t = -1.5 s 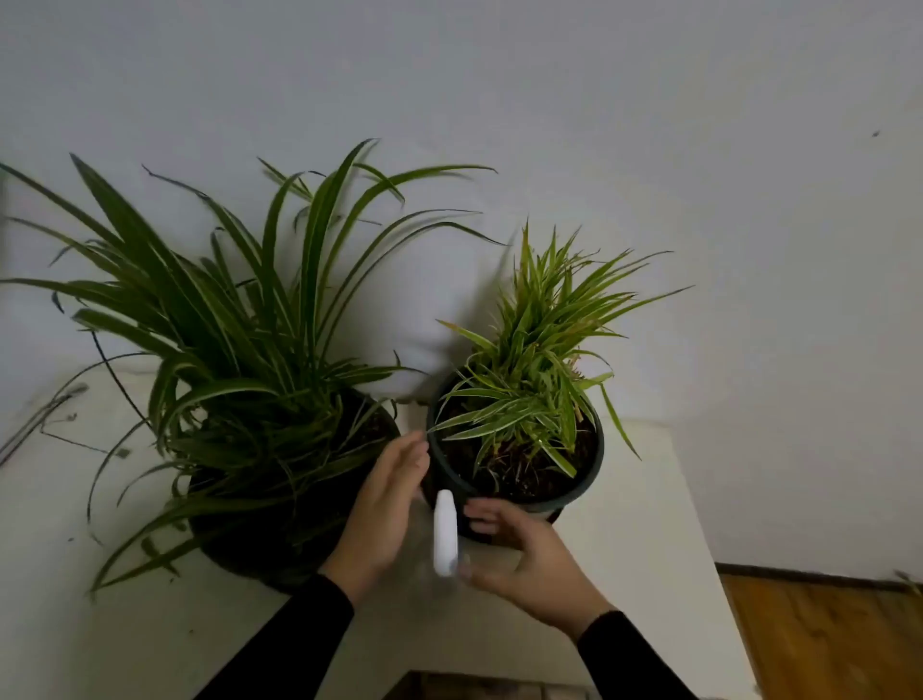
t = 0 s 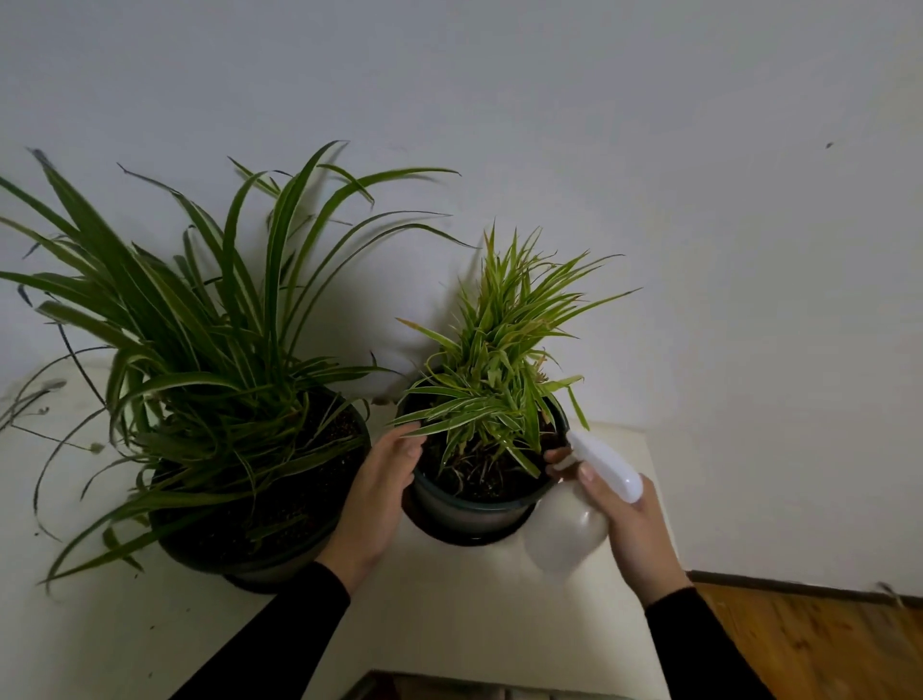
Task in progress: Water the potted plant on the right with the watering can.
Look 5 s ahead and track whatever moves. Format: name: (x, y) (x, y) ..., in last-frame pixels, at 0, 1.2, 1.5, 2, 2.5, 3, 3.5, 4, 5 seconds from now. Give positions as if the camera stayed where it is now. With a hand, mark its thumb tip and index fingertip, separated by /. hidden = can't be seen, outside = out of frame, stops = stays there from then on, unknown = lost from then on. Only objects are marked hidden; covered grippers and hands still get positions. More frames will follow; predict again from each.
translucent spray bottle with white trigger head: (577, 508) (640, 400) (643, 396) (646, 401) (645, 411) (657, 417) (656, 432) (655, 456) (641, 504)
left hand: (417, 444)/(431, 425) (497, 431)/(476, 401) (494, 435)/(478, 404) (487, 439)/(472, 405) (486, 439)/(463, 404) (466, 449)/(462, 405) (470, 454)/(461, 405) (471, 458)/(461, 410) (451, 471)/(443, 430)
right hand: (583, 468)/(561, 461) (586, 345)/(593, 376) (587, 343)/(601, 377) (593, 346)/(591, 375) (598, 386)/(594, 387) (609, 381)/(611, 387) (612, 398)/(602, 398) (597, 419)/(603, 427) (598, 459)/(592, 466)

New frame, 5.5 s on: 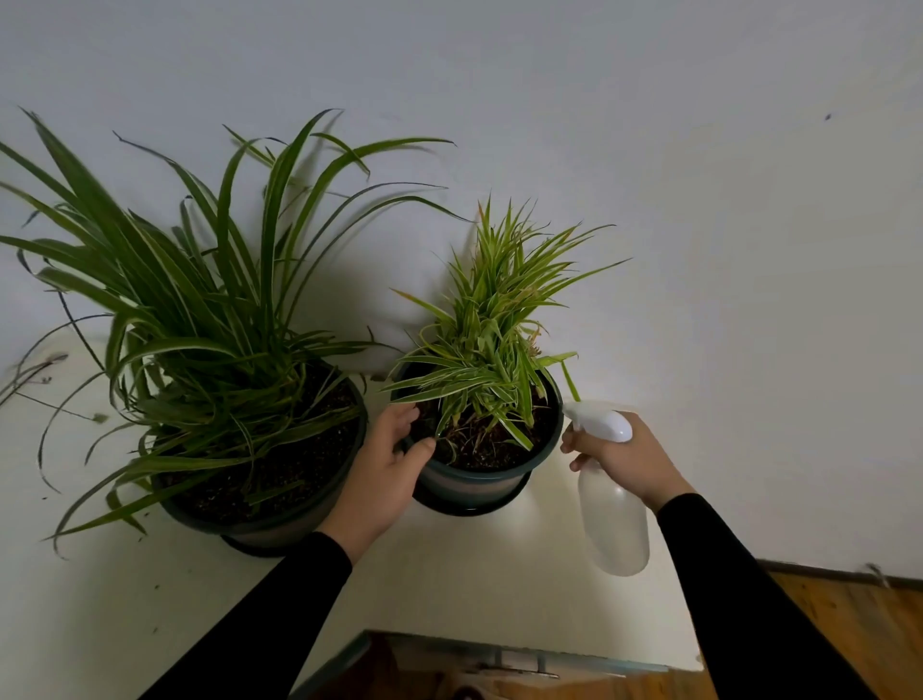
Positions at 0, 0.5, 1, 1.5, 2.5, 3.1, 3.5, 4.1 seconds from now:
translucent spray bottle with white trigger head: (609, 492) (586, 518) (565, 527) (540, 530) (504, 552) (478, 545) (466, 547) (438, 544)
left hand: (430, 439)/(423, 402) (420, 438)/(414, 402) (411, 438)/(401, 396) (394, 435)/(386, 393) (374, 443)/(370, 398) (353, 445)/(350, 399) (343, 444)/(340, 398) (327, 443)/(326, 397)
right hand: (571, 443)/(567, 441) (556, 458)/(556, 465) (543, 468)/(543, 469) (526, 464)/(521, 479) (495, 492)/(492, 493) (473, 482)/(472, 484) (469, 481)/(464, 491) (438, 482)/(436, 484)

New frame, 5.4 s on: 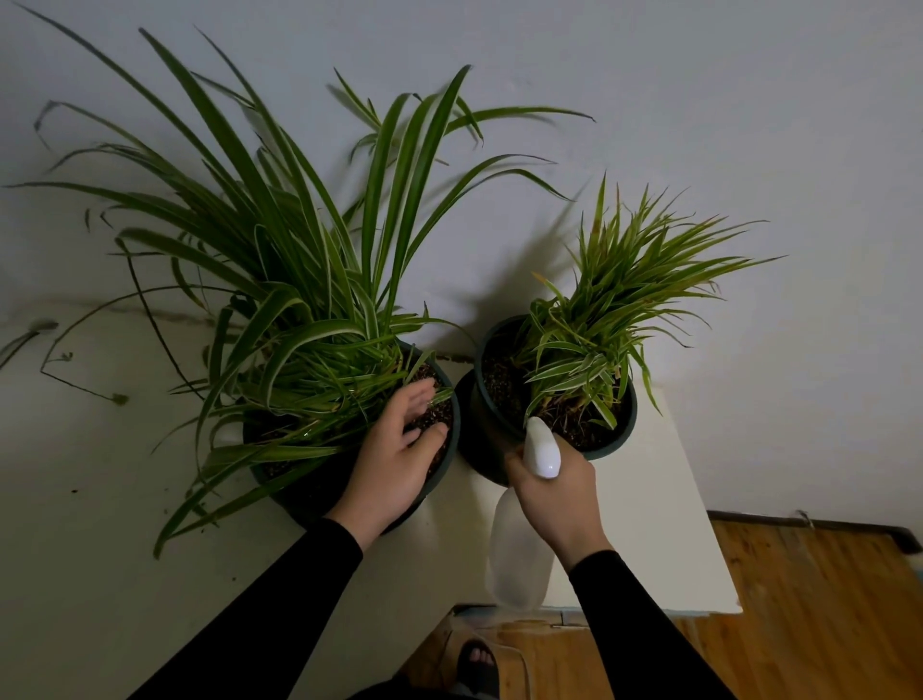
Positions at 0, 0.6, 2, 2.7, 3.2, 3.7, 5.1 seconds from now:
translucent spray bottle with white trigger head: (525, 517) (514, 505) (501, 455) (499, 438) (506, 448) (503, 460) (514, 500)
left hand: (438, 429)/(432, 382) (436, 424)/(430, 378) (439, 421)/(431, 376) (442, 423)/(435, 373) (445, 426)/(439, 375) (449, 430)/(442, 380) (463, 445)/(460, 392)
right hand: (516, 460)/(529, 471) (508, 443)/(520, 458) (496, 386)/(507, 397) (489, 374)/(503, 387) (503, 384)/(519, 394) (502, 395)/(514, 408) (515, 439)/(522, 450)

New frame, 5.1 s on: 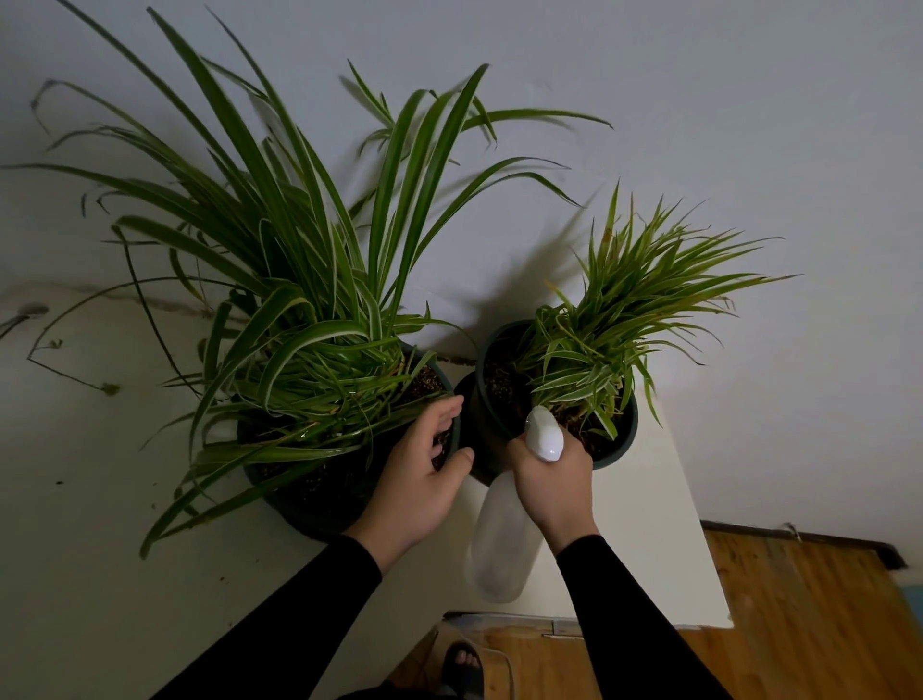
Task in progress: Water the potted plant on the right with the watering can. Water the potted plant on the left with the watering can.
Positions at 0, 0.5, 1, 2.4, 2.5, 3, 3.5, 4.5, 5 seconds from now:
translucent spray bottle with white trigger head: (513, 509) (530, 521) (543, 527) (601, 541) (606, 542) (615, 531) (644, 518) (659, 500) (633, 503)
left hand: (464, 453)/(462, 398) (471, 457)/(466, 402) (480, 459)/(475, 404) (544, 461)/(534, 407) (545, 460)/(535, 407) (547, 460)/(538, 408) (564, 460)/(555, 409) (560, 456)/(545, 406) (538, 456)/(522, 407)
right hand: (516, 447)/(523, 459) (532, 462)/(532, 464) (542, 472)/(543, 476) (592, 484)/(592, 491) (597, 480)/(593, 487) (599, 472)/(597, 471) (631, 460)/(623, 464) (645, 440)/(642, 450) (610, 452)/(608, 453)

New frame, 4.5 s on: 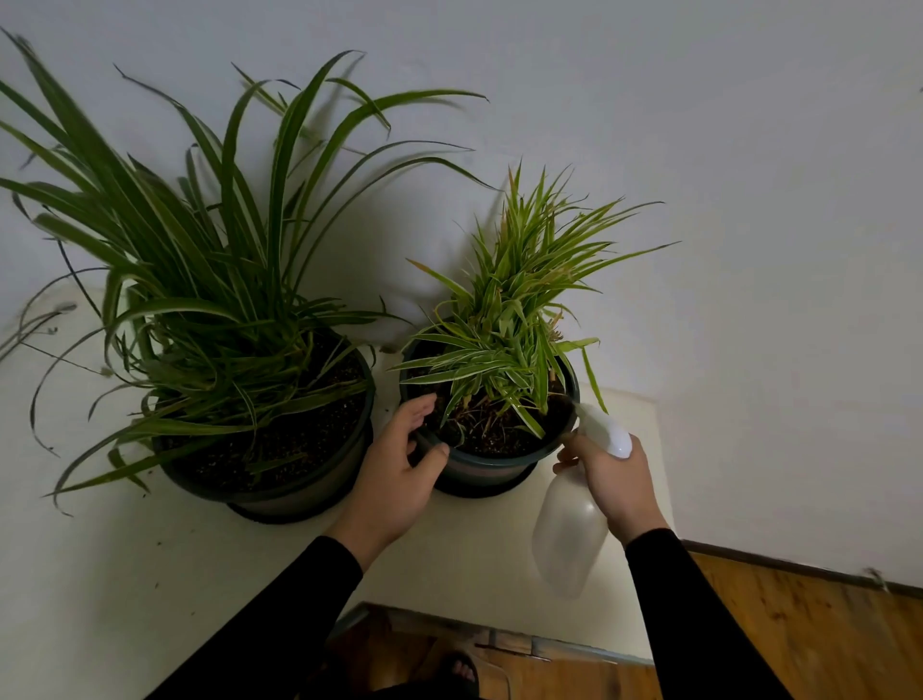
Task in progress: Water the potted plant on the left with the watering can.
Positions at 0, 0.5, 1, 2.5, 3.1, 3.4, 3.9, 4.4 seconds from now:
translucent spray bottle with white trigger head: (577, 505) (537, 505) (460, 497) (397, 486) (389, 514) (383, 529) (358, 551) (340, 558)
left hand: (442, 446)/(435, 394) (420, 444)/(412, 394) (346, 446)/(337, 401) (242, 431)/(209, 396) (233, 435)/(209, 394) (225, 436)/(208, 394) (216, 441)/(201, 398) (201, 447)/(193, 395)
right hand: (568, 439)/(565, 450) (519, 449)/(517, 449) (437, 432)/(431, 430) (368, 430)/(365, 435) (356, 457)/(359, 460) (344, 473)/(352, 457) (325, 487)/(326, 468) (310, 495)/(305, 448)

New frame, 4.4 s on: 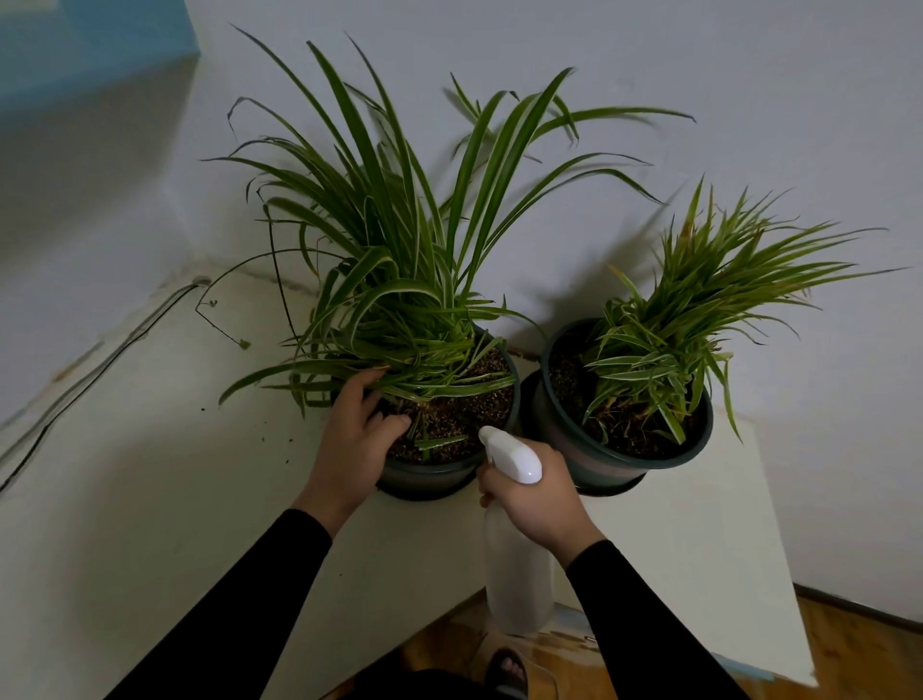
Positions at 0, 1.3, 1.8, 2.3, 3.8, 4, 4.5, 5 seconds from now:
translucent spray bottle with white trigger head: (516, 535) (487, 529) (481, 536) (465, 531) (429, 533) (425, 530) (394, 512) (378, 508)
left hand: (403, 419)/(393, 371) (379, 411)/(374, 355) (376, 404)/(374, 351) (372, 401)/(377, 356) (353, 365)/(368, 329) (345, 360)/(356, 360) (348, 351)/(359, 317) (347, 347)/(363, 308)
right hand: (486, 474)/(476, 431) (464, 460)/(460, 432) (459, 465)/(462, 466) (442, 464)/(447, 472) (403, 468)/(409, 477) (403, 464)/(389, 470) (366, 452)/(390, 450) (345, 443)/(370, 442)

